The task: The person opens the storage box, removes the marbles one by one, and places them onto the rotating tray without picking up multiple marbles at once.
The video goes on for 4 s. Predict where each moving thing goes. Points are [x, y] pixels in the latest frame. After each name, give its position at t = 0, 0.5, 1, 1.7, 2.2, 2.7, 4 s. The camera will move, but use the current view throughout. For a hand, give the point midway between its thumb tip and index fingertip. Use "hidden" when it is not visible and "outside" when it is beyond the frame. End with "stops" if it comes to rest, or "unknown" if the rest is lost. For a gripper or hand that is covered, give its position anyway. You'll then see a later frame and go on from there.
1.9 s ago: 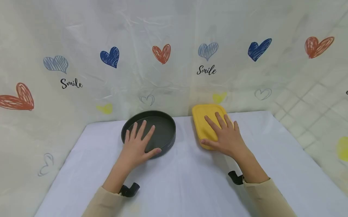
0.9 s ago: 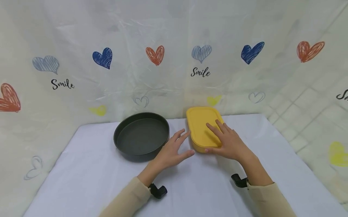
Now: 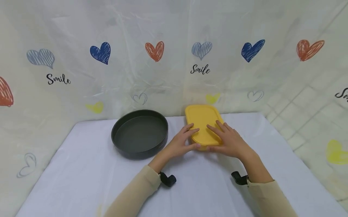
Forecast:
yellow plastic lid: [204, 124] [205, 124] [205, 124] [207, 120] [208, 116] [209, 109] [230, 103]
left hand: [205, 138] [203, 138] [203, 137] [200, 131] [201, 137] stops
right hand: [212, 137] [214, 139] [215, 140] [218, 133] [222, 129] [230, 120] [252, 111]

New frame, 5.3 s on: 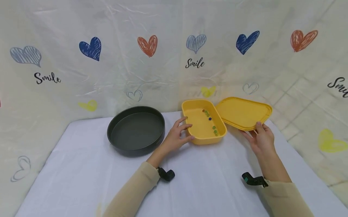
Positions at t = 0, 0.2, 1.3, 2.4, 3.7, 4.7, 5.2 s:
yellow plastic lid: [244, 113] [242, 115] [237, 120] [234, 121] stops
left hand: [198, 132] [198, 132] [197, 131] [193, 143] [137, 147] [131, 151] [130, 151]
right hand: [261, 120] [258, 121] [253, 135] [221, 112] [193, 125] [196, 132] [193, 124]

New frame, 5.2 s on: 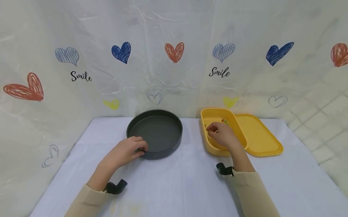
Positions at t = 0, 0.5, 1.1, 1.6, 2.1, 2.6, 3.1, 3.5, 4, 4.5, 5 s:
yellow-green glass marble: [207, 130] [205, 122] [194, 120] [180, 106] [166, 118] [156, 129] [152, 135] [151, 139] hidden hidden hidden
right hand: [213, 132] [211, 123] [200, 120] [187, 107] [171, 119] [161, 130] [159, 137] [158, 142] [158, 144] [158, 143] [172, 116]

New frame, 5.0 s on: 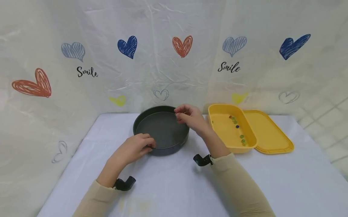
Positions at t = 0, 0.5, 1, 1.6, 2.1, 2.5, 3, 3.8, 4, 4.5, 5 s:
greenish glass marble: [212, 122] [212, 122] hidden hidden hidden hidden [224, 142] [210, 123] [200, 119] [180, 113] [179, 115]
right hand: [180, 113] [210, 101] [215, 113] [216, 121] [219, 127] [224, 134] [236, 148] [216, 125] [205, 120] [186, 110] [184, 114]

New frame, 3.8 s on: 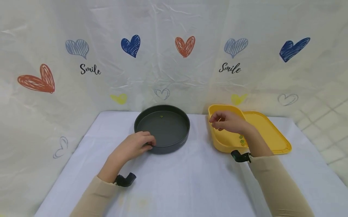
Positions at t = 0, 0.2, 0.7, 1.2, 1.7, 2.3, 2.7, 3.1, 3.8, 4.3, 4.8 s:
greenish glass marble: [210, 122] [201, 118] [182, 112] [181, 114] [176, 117] [170, 121] [166, 127] [164, 133] [162, 143] hidden hidden
right hand: [217, 125] [206, 119] [187, 109] [185, 113] [180, 117] [174, 122] [170, 128] [168, 134] [168, 133] [203, 121] [228, 128]

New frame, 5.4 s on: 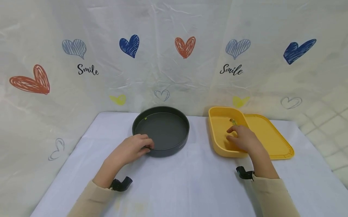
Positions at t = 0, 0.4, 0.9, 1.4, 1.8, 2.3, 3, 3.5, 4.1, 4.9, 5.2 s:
green glass marble: hidden hidden hidden [226, 137] [219, 129] [214, 128] [198, 122] [176, 116] [172, 123] [168, 129] [166, 134]
right hand: [232, 135] [231, 139] [234, 141] [232, 139] [224, 132] [219, 130] [204, 121] [183, 115] [178, 123] [173, 130] [171, 135]

